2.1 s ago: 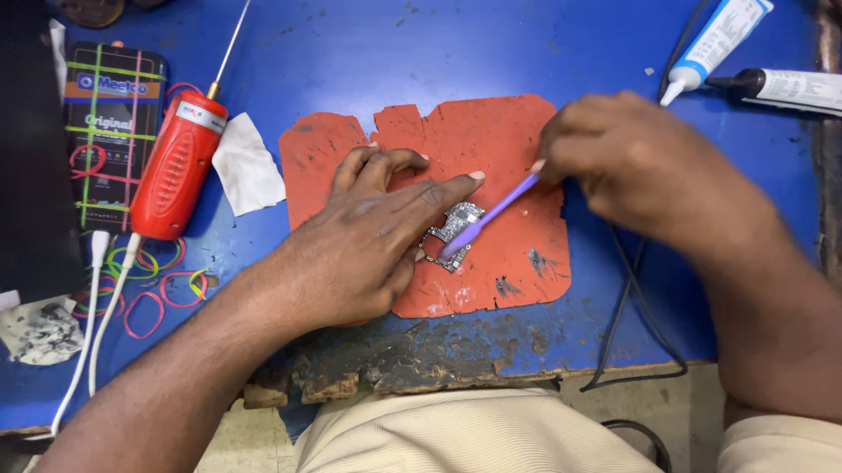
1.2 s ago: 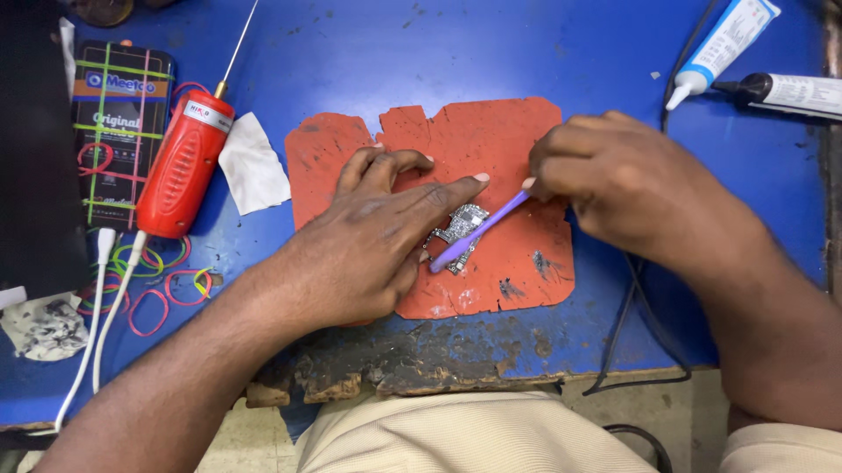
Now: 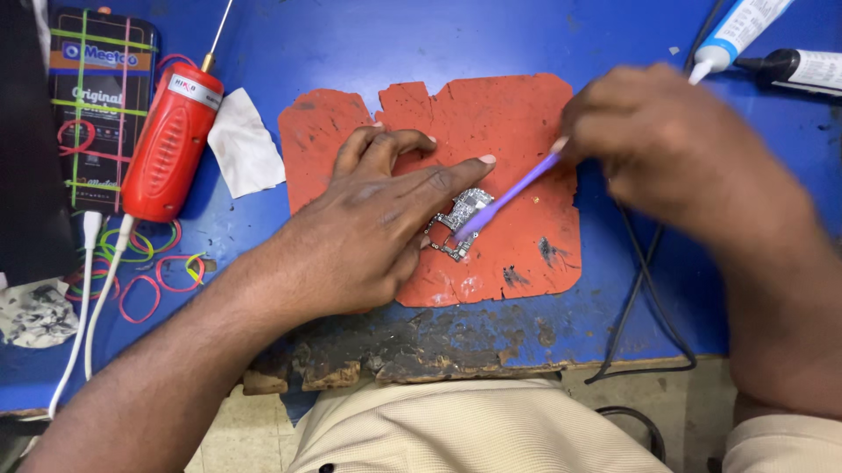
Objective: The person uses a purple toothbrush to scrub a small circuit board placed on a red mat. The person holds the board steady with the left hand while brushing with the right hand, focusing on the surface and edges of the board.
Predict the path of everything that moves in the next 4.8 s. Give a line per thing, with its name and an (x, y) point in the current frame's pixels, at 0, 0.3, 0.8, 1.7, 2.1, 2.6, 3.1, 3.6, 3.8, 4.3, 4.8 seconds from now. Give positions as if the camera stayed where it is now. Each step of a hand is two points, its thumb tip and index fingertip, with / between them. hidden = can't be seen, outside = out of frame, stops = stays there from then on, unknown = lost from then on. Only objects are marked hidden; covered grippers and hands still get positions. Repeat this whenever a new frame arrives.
purple toothbrush: (513, 192) (535, 171) (497, 208) (489, 203) (505, 181) (484, 202) (509, 168) (510, 173) (496, 187) (531, 160) (501, 207)
right hand: (600, 144)/(573, 148) (618, 133)/(586, 132) (601, 163)/(566, 161) (592, 158)/(559, 158) (597, 139)/(558, 151) (581, 154)/(555, 157) (595, 123)/(569, 137) (601, 134)/(573, 142) (608, 141)/(575, 147) (622, 134)/(585, 129) (609, 169)/(562, 165)

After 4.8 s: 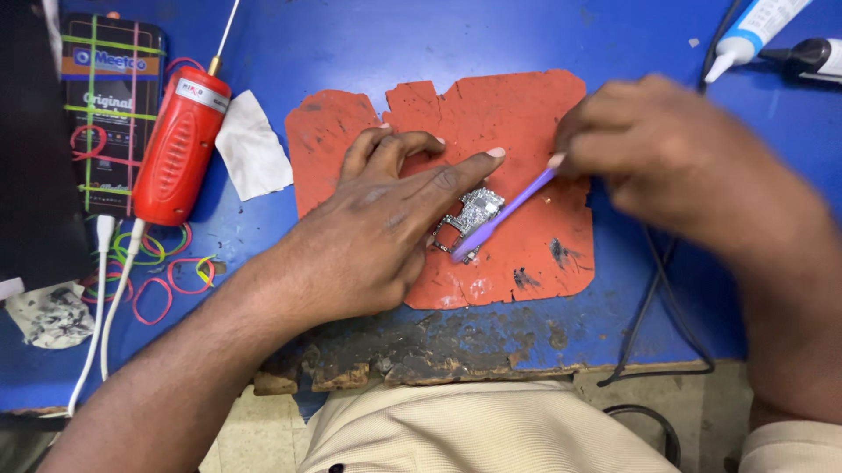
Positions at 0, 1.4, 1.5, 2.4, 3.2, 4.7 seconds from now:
purple toothbrush: (510, 208) (537, 167) (515, 185) (508, 184) (524, 162) (531, 163)
right hand: (623, 168)/(574, 164) (618, 132)/(588, 134) (619, 146)/(581, 146) (615, 140)/(577, 146) (620, 126)/(584, 132) (623, 133)/(583, 132)

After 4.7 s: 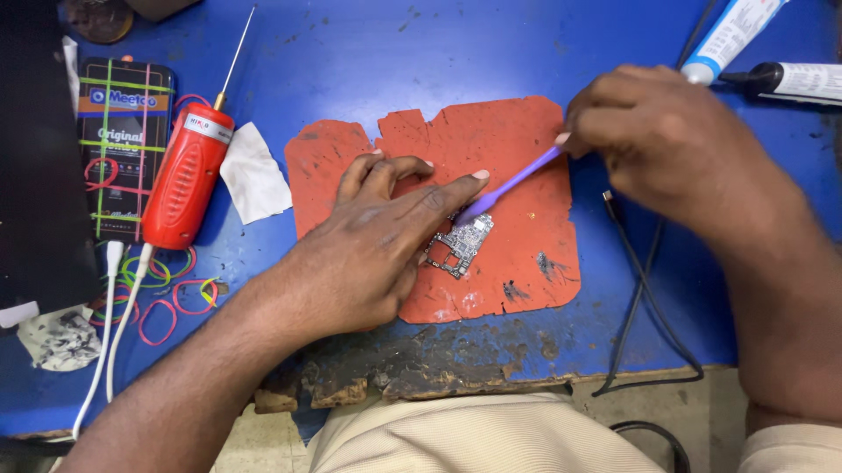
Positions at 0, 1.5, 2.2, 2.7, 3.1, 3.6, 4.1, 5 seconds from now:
purple toothbrush: (516, 181) (514, 211) (529, 192) (493, 236) (497, 235) (506, 183) (500, 201) (487, 209)
left hand: (407, 248)/(478, 175) (409, 249)/(478, 174) (405, 254)/(477, 177) (407, 254)/(473, 174) (408, 252)/(475, 176) (409, 250)/(475, 179) (426, 258)/(478, 178) (426, 259)/(477, 179)
right hand: (598, 152)/(562, 152) (600, 170)/(553, 173) (604, 158)/(563, 157) (590, 191)/(551, 188) (598, 189)/(558, 189) (590, 144)/(560, 156) (586, 162)/(552, 169) (594, 177)/(553, 177)

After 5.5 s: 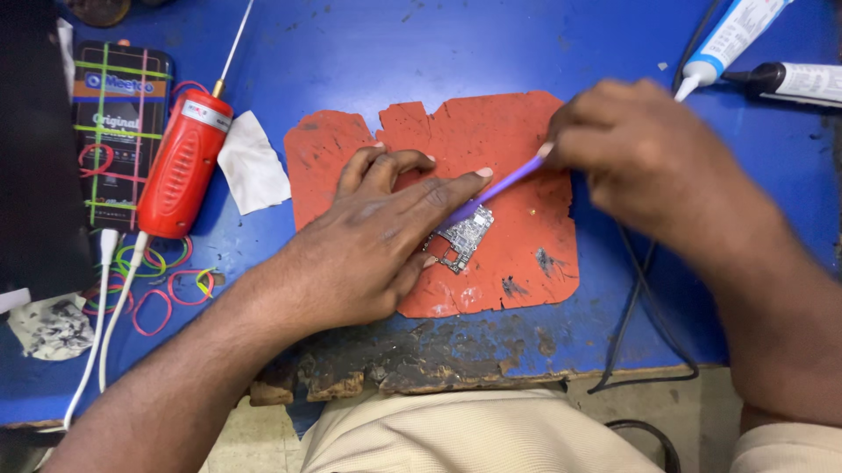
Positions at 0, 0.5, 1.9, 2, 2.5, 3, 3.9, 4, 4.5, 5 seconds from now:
purple toothbrush: (500, 188) (502, 190) (493, 195) (486, 206) (506, 189) (523, 189) (517, 214) (538, 185) (510, 230) (527, 199)
left hand: (424, 253)/(476, 174) (416, 257)/(479, 175) (417, 254)/(476, 173) (411, 254)/(476, 174) (399, 251)/(477, 168) stops
right hand: (588, 151)/(553, 158) (588, 157)/(551, 164) (596, 153)/(564, 162) (588, 169)/(550, 170) (596, 145)/(561, 152) (601, 153)/(569, 161) (600, 180)/(571, 178) (598, 160)/(569, 161) (611, 184)/(577, 185) (588, 153)/(560, 166)

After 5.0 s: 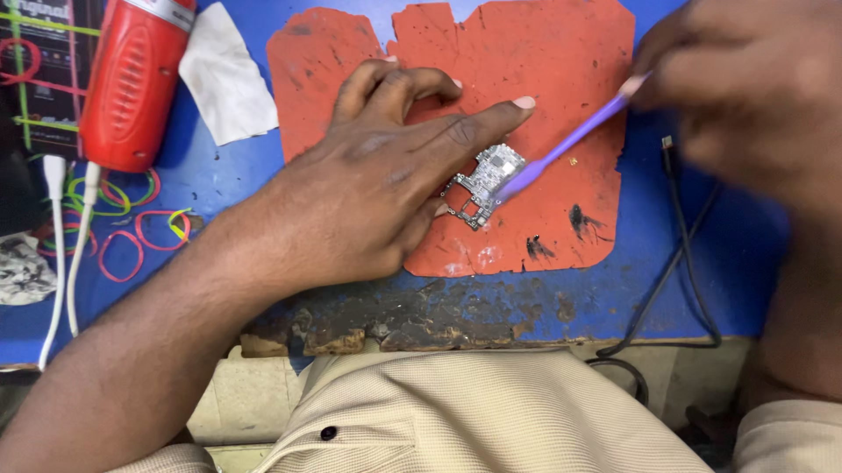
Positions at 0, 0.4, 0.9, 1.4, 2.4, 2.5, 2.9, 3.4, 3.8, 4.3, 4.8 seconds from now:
purple toothbrush: (568, 142) (524, 162) (554, 118) (561, 111) (555, 119) (525, 148) (558, 127) (524, 169) (560, 151) (537, 176) (568, 148)
left hand: (416, 193)/(523, 99) (433, 194)/(524, 101) (420, 186)/(520, 92) (421, 187)/(525, 90) (423, 187)/(524, 94) (419, 192)/(525, 96) (421, 189)/(524, 93) (442, 193)/(520, 99) (420, 186)/(529, 92) stops
right hand: (657, 87)/(619, 102) (658, 103)/(628, 108) (645, 79)/(618, 91) (663, 90)/(640, 97) (646, 67)/(618, 87) (640, 75)/(612, 95) (656, 96)/(630, 104) (660, 103)/(633, 110) (661, 99)/(630, 109) (663, 137)/(617, 127) (662, 117)/(616, 109)

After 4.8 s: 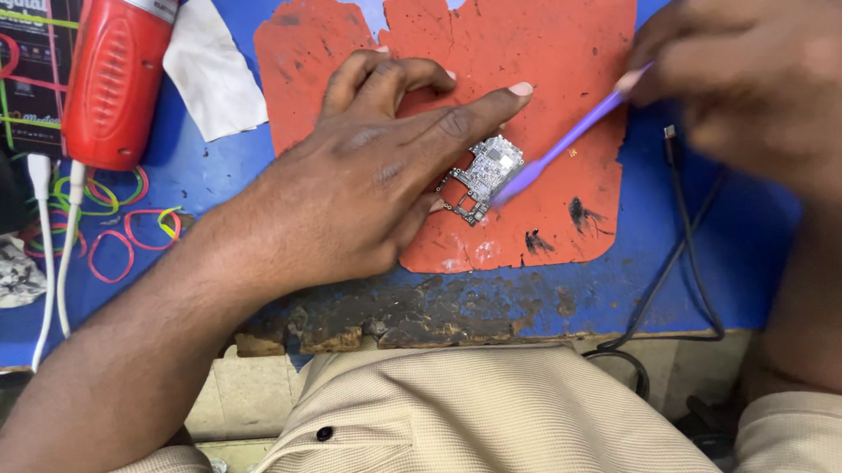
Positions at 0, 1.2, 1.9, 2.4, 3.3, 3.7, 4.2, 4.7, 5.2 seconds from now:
purple toothbrush: (567, 141) (525, 154) (556, 105) (542, 126) (537, 143) (571, 110) (531, 162) (567, 132) (540, 165)
right hand: (664, 107)/(616, 100) (648, 95)/(617, 100) (648, 74)/(620, 86) (658, 64)/(620, 81) (643, 89)/(609, 95) (651, 104)/(615, 98) (658, 115)/(617, 111) (673, 101)/(622, 83) (646, 111)/(614, 103)

